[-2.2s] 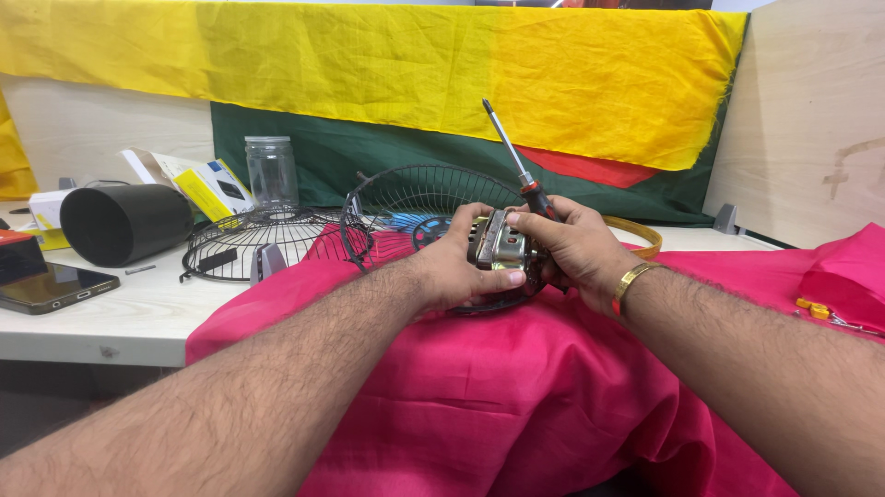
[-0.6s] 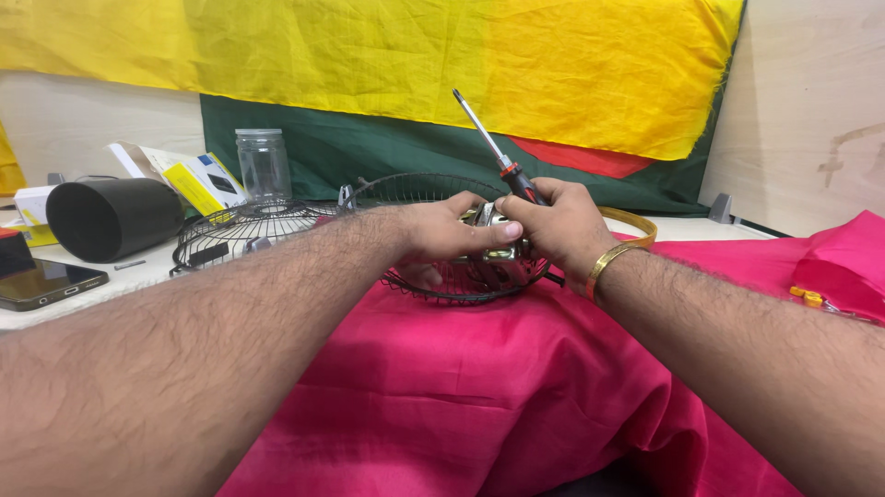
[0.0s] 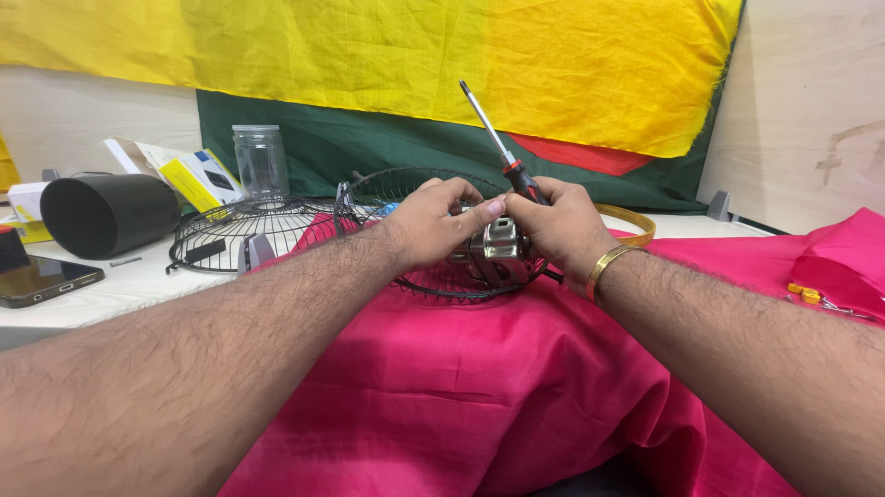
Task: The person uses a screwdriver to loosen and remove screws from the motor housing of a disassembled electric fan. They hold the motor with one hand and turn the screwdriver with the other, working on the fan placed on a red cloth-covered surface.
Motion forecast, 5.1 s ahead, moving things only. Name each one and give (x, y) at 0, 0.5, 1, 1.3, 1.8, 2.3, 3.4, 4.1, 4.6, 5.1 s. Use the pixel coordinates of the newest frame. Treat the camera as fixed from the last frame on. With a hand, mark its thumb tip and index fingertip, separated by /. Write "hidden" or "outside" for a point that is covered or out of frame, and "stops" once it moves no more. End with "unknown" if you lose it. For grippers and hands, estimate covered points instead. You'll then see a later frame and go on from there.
screwdriver with red and black handle: (513, 166) (512, 164) (511, 164) (511, 163) (511, 164) (500, 162) (512, 163) (546, 157) (746, 207) (835, 211)
long silver screw: hidden hidden hidden hidden hidden hidden hidden hidden (711, 246) (731, 294)
left hand: (498, 210)/(475, 206) (493, 197)/(476, 202) (489, 189)/(477, 209) (487, 183)/(477, 207) (472, 205)/(479, 209) (468, 206)/(470, 211) (467, 196)/(475, 202) (472, 201)/(478, 208) (463, 197)/(469, 202) (479, 191)/(471, 196)
right hand: (504, 201)/(507, 212) (502, 197)/(506, 209) (500, 196)/(505, 210) (500, 196)/(504, 208) (502, 199)/(503, 210) (495, 197)/(506, 204) (503, 196)/(506, 204) (537, 197)/(538, 204) (722, 249)/(730, 249) (785, 234)/(790, 239)

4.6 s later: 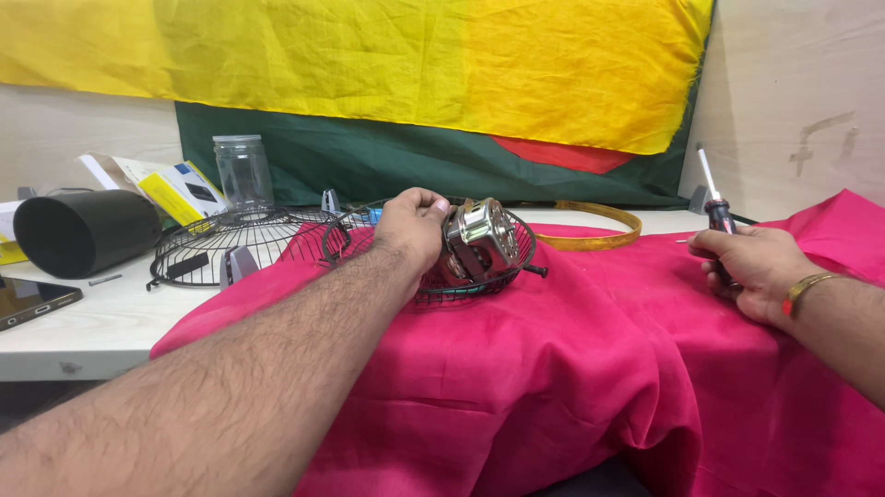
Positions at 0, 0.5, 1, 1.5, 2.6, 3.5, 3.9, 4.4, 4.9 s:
screwdriver with red and black handle: (716, 203) (797, 205) (826, 207) (794, 205) (773, 201) (761, 202) (753, 204) (745, 204) (725, 191)
silver fan motor: (480, 239) (483, 235) (490, 243) (490, 243) (464, 207) (482, 236) (462, 240) (445, 246) (437, 247)
black wire rear fan grille with mounting plate: (430, 253) (432, 253) (440, 257) (440, 257) (443, 250) (457, 249) (476, 245) (490, 241) (485, 244)
long silver screw: (684, 242) (706, 288) stops
left hand: (445, 201)/(451, 205) (460, 194)/(452, 199) (675, 270)/(666, 256) (514, 214)/(483, 143) (478, 235)/(446, 176) (486, 245)/(465, 208) (448, 252)/(437, 190) (429, 266)/(437, 217) (433, 270)/(421, 208)
right hand: (696, 244)/(703, 244) (753, 228)/(758, 232) (774, 229)/(783, 233) (750, 232)/(755, 238) (734, 230)/(739, 237) (734, 230)/(736, 239) (728, 229)/(730, 241) (750, 225)/(723, 239) (713, 223)/(715, 220)

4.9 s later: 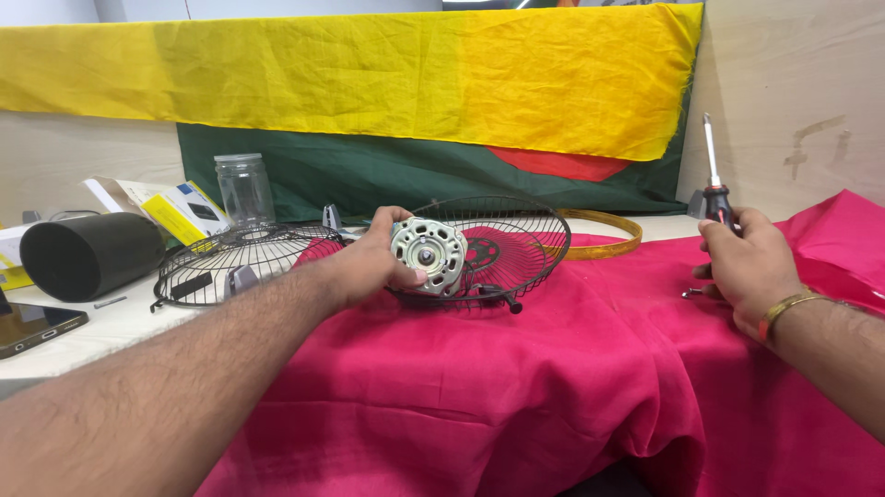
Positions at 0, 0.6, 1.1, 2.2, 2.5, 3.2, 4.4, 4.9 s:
screwdriver with red and black handle: (716, 191) (543, 277) (528, 263) (517, 240) (515, 230) (521, 254) (534, 237) (538, 232)
right hand: (705, 223)/(708, 219) (568, 297)/(563, 286) (554, 282)/(544, 273) (556, 243)/(574, 221) (528, 240)/(545, 202) (576, 277)/(592, 276) (595, 231)/(616, 219) (610, 239)/(634, 204)

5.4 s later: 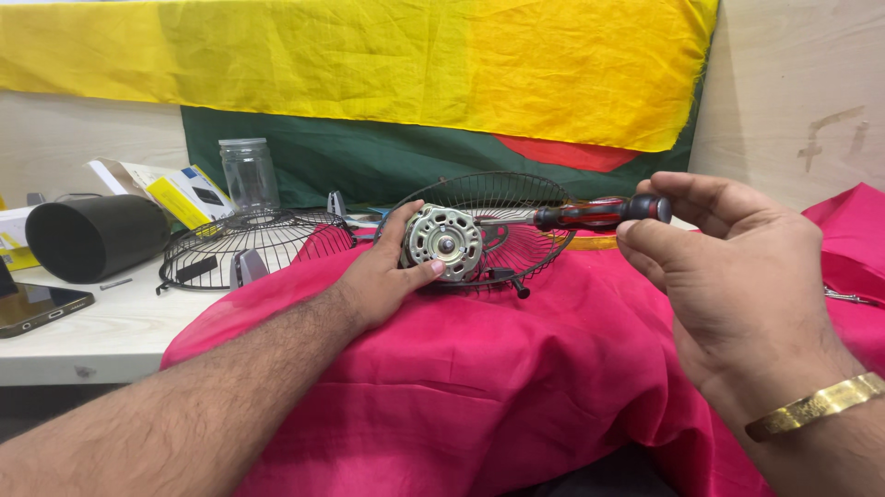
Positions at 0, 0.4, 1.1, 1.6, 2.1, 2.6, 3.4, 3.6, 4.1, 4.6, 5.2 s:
screwdriver with red and black handle: (548, 218) (547, 220) (544, 220) (545, 220) (546, 219) (548, 217) (552, 236) (550, 233) (552, 226) (537, 265) (574, 178)
left hand: (442, 266)/(418, 200) (444, 265)/(420, 202) (441, 267)/(418, 201) (440, 267)/(418, 202) (440, 267)/(417, 201) (441, 266)/(416, 203) (442, 265)/(415, 201) (441, 267)/(416, 200) (441, 266)/(416, 201) (438, 264)/(416, 201) (411, 270)/(406, 212)
right hand: (627, 224)/(649, 179) (629, 204)/(653, 174) (629, 219)/(657, 204) (638, 196)/(646, 189) (636, 195)/(646, 199) (639, 205)/(651, 190) (629, 237)/(638, 231) (624, 253)/(642, 215) (644, 225)/(653, 211) (580, 311)/(593, 289) (556, 232)/(563, 235)

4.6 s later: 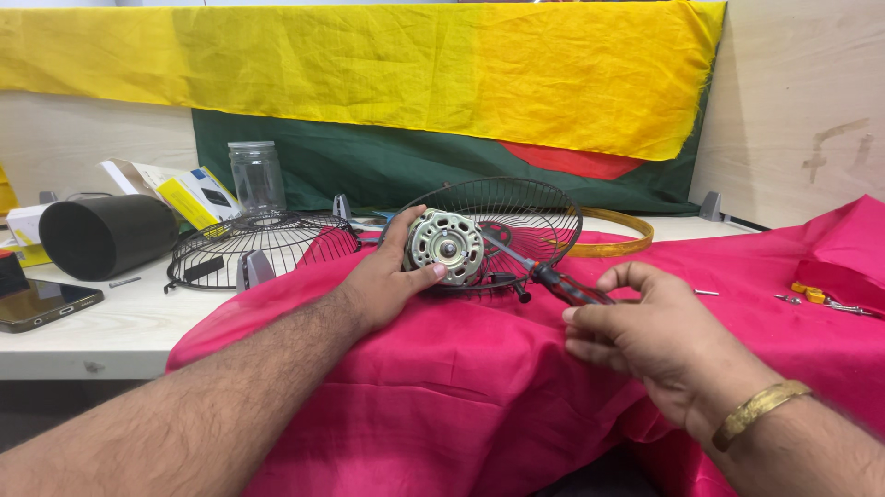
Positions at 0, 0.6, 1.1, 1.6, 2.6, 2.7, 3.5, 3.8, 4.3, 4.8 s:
screwdriver with red and black handle: (539, 272) (578, 186) (512, 168) (504, 183) (512, 182) (514, 185) (512, 181) (524, 184) (517, 185) (509, 183)
black wire rear fan grille with mounting plate: (488, 236) (499, 231) (509, 235) (523, 247) stops
left hand: (441, 269)/(420, 206) (414, 274)/(410, 217) (418, 276)/(420, 216) (421, 269)/(427, 216) stops
right hand: (581, 318)/(595, 296) (559, 239)/(565, 242) (503, 216)/(506, 209) (491, 232)/(491, 223) (492, 232)/(502, 222) (496, 236)/(503, 227) (494, 238)/(496, 225) (495, 228)/(509, 229) (494, 231)/(509, 230) (488, 226)/(501, 226)

